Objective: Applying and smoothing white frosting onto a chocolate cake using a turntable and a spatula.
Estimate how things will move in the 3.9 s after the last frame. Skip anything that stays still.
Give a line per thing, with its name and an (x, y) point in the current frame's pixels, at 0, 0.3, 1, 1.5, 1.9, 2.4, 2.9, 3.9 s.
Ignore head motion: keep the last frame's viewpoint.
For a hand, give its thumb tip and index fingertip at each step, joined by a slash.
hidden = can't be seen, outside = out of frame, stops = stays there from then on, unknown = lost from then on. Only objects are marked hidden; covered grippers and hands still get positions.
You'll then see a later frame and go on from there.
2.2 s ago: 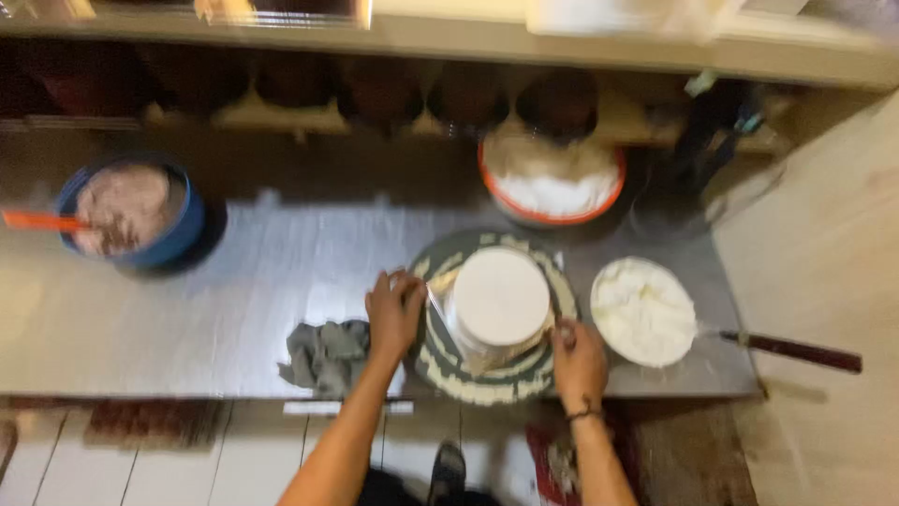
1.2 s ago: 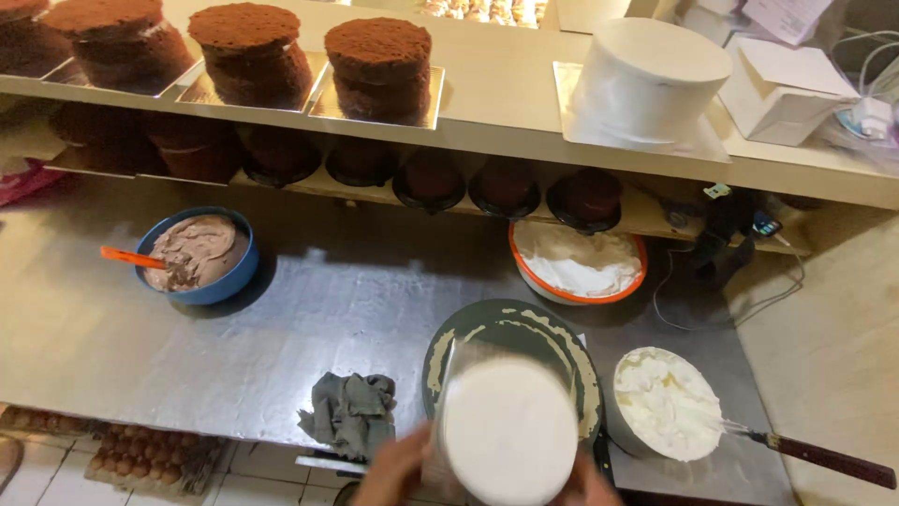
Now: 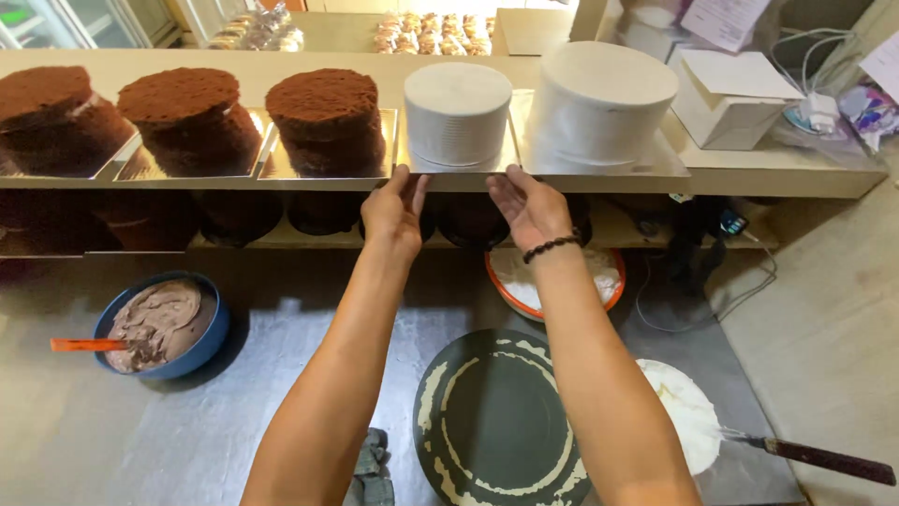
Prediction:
chocolate cake on gold board: (327, 124) (327, 124) (327, 124) (336, 136) (419, 396) (534, 454) (503, 448) (503, 448)
wooden-handled offset spatula: (801, 453) (801, 453) (801, 453) (801, 453) (801, 453) (801, 453) (769, 474) (724, 406)
left hand: (402, 166)/(403, 167) (402, 166)/(402, 168) (337, 173)/(343, 173) (292, 192)/(289, 181) (358, 450)/(349, 403) (469, 495)/(459, 463) outside (636, 495)/(601, 457)
right hand: (514, 170)/(508, 172) (512, 169)/(506, 173) (487, 189)/(476, 189) (417, 180)/(415, 188) (481, 455)/(480, 412) outside (814, 499)/(809, 479) (742, 404)/(731, 399)

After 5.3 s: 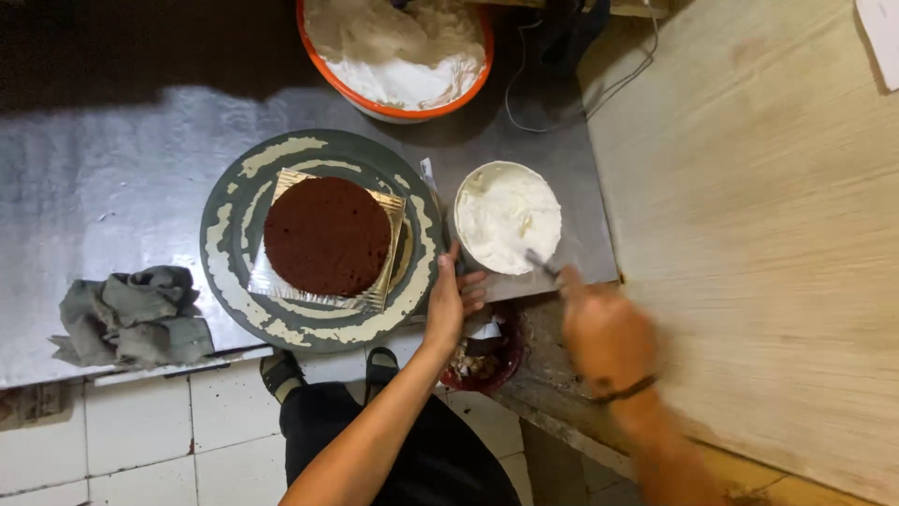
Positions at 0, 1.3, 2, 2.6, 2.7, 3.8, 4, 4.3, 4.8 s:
wooden-handled offset spatula: (551, 270) (471, 267) (547, 301) (491, 291) (422, 294) (566, 261) (538, 288) (590, 325) (507, 290)
left hand: (443, 257)/(454, 243) (448, 292)/(460, 277) (441, 264)/(448, 248) (427, 302)/(447, 282) (436, 308)/(454, 289) (442, 257)/(469, 262) (439, 255)/(473, 261) (433, 258)/(465, 262) (440, 259)/(458, 253)
right hand: (576, 289)/(587, 289) (518, 358)/(514, 327) (572, 324)/(565, 301) (520, 341)/(525, 309) (479, 332)/(474, 307) (580, 280)/(578, 263) (560, 335)/(551, 297) (572, 334)/(570, 298) (526, 325)/(519, 310)

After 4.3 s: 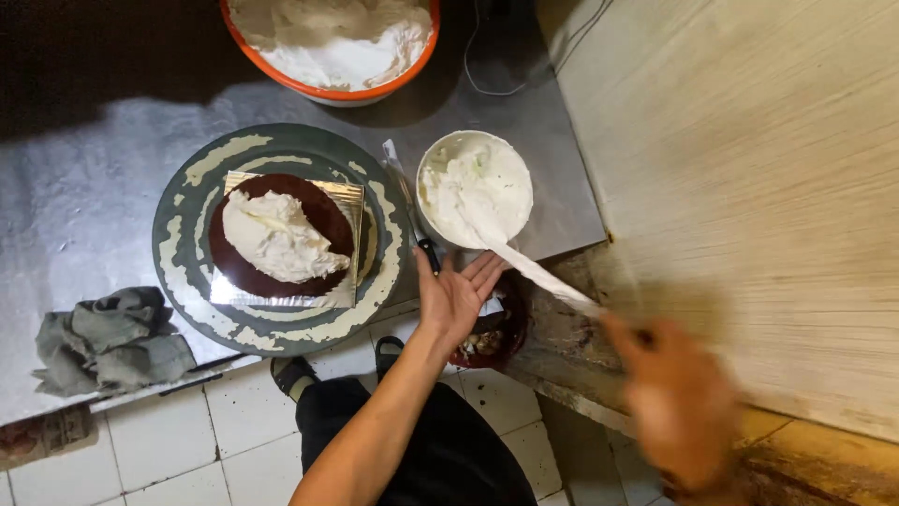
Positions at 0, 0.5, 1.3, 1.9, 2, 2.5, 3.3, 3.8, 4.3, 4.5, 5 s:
chocolate cake on gold board: (282, 236) (282, 236) (282, 236) (282, 236) (282, 236) (282, 236) (282, 236) (282, 236) (282, 236) (306, 245) (310, 245)
wooden-handled offset spatula: (576, 299) (491, 270) (543, 154) (588, 202) (578, 233) (591, 281) (610, 170) stops
black-handled palette knife: (416, 225) (416, 225) (416, 225) (416, 225) (416, 225) (416, 225) (447, 255) (401, 235) (417, 281) (417, 272) (449, 282)
crumpled grey cloth: (112, 343) (112, 343) (112, 343) (112, 343) (112, 343) (112, 343) (151, 329) (137, 371) (141, 349) stops
left hand: (414, 247)/(452, 246) (422, 248)/(444, 238) (461, 240)/(428, 217) (457, 251)/(426, 228) (455, 252)/(427, 230) (441, 261)/(431, 245) (169, 342)/(127, 325) (130, 367)/(117, 366) (218, 210)/(218, 186) (238, 191)/(241, 177) (133, 239)/(116, 251)
right hand: (562, 310)/(557, 272) (518, 304)/(512, 289) (567, 162)/(539, 142) (606, 201)/(600, 194) (595, 245)/(591, 230) (678, 350)/(656, 305) (462, 291)/(476, 268) (422, 282)/(433, 259) (395, 324)/(404, 313) (388, 311)/(396, 307) (408, 322)/(415, 316)

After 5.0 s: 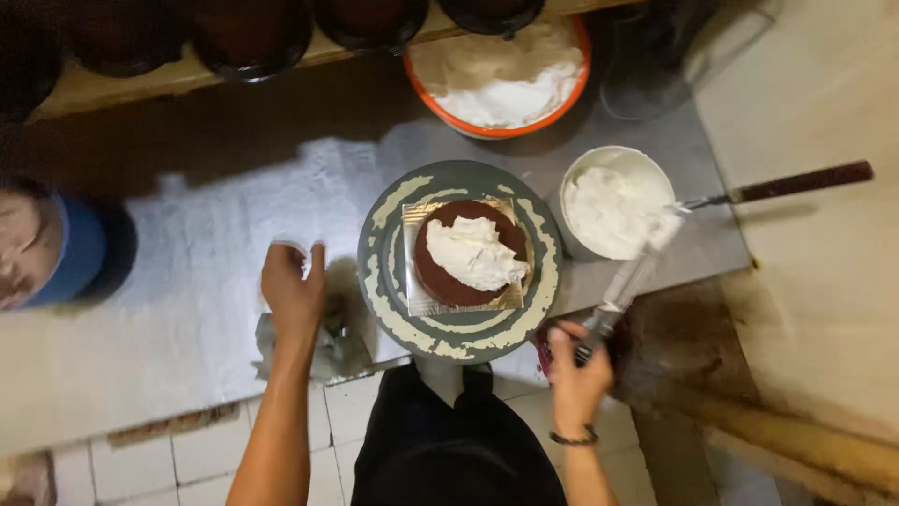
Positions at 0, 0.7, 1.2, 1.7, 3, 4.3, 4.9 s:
worn green cake turntable: (459, 261) (459, 261) (463, 299) (464, 299) (457, 303) (460, 289) (467, 290)
black-handled palette knife: (618, 295) (609, 302) (580, 324) (544, 329) (532, 348) (536, 345) (557, 344)
left hand: (328, 249)/(313, 258) (359, 342)/(337, 326) (408, 349)/(395, 328) (424, 357)/(406, 335) (427, 368)/(426, 353) (400, 345)/(386, 328) (390, 351)/(398, 334)
right hand: (555, 333)/(560, 329) (637, 347)/(644, 309) (623, 353)/(601, 315) (615, 357)/(587, 338) (601, 394)/(580, 360) (608, 393)/(592, 354) (619, 382)/(596, 367)

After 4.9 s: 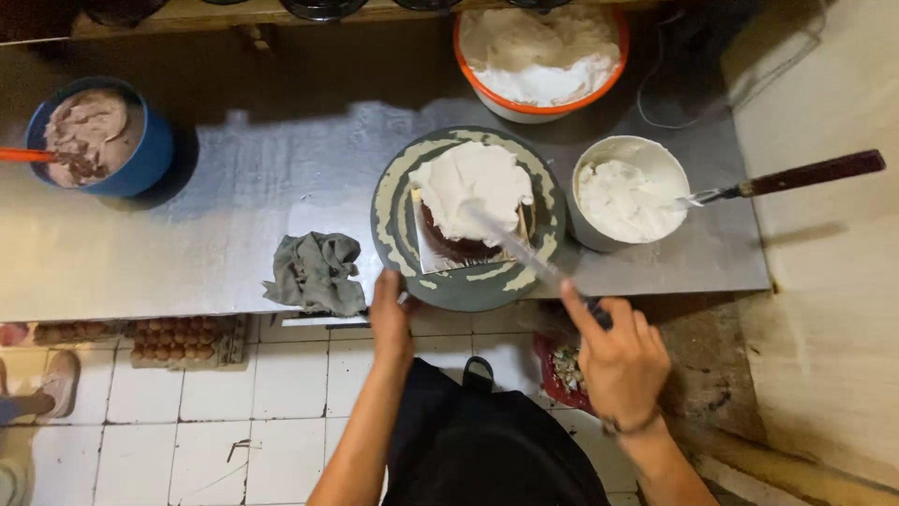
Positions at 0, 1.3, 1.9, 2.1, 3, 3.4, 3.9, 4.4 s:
black-handled palette knife: (538, 263) (530, 259) (530, 268) (553, 257) (520, 260) (518, 260) (512, 261) (506, 261)
left hand: (391, 275)/(402, 269) (428, 298)/(442, 297) (412, 283)/(417, 279) (448, 307)/(456, 313) (431, 296)/(445, 308) (453, 311)/(459, 319) (443, 308)/(452, 316) (445, 313)/(454, 323)
right hand: (593, 316)/(571, 288) (577, 329)/(562, 291) (589, 331)/(577, 292) (597, 330)/(589, 293) (558, 338)/(551, 299) (553, 338)/(547, 299) (545, 339)/(542, 298) (538, 339)/(536, 296)

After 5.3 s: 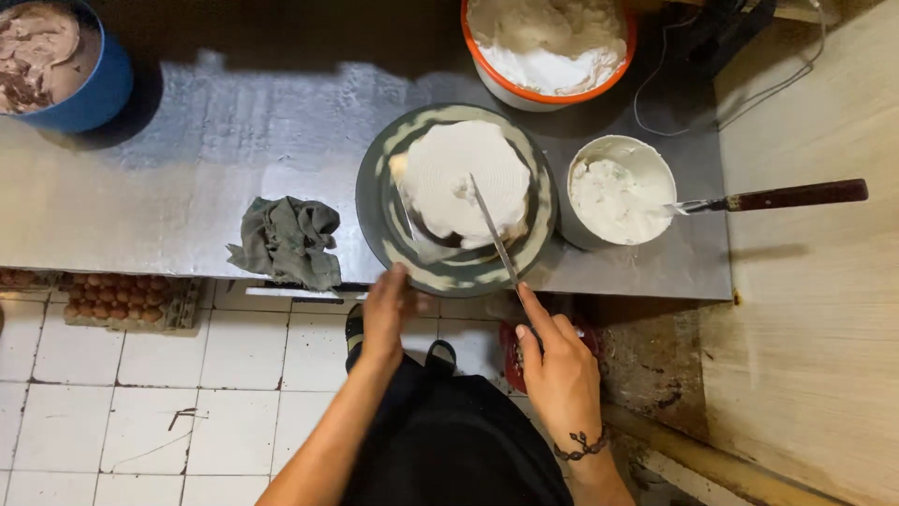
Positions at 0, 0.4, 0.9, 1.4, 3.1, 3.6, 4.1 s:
worn green cake turntable: (457, 200) (463, 205) (454, 214) (454, 214) (456, 190) (455, 194) (494, 206)
black-handled palette knife: (500, 246) (482, 292) (637, 303) (683, 253) (505, 151) hidden hidden
left hand: (421, 285)/(426, 296) (425, 298)/(429, 288) (460, 338)/(467, 327) (593, 292)/(568, 240) (427, 274)/(447, 267) (427, 273)/(443, 260) (453, 310)/(469, 298)
right hand: (522, 330)/(525, 284) (515, 343)/(508, 307) (643, 378)/(656, 349) (716, 270)/(714, 259) (641, 21)/(631, 15) unknown

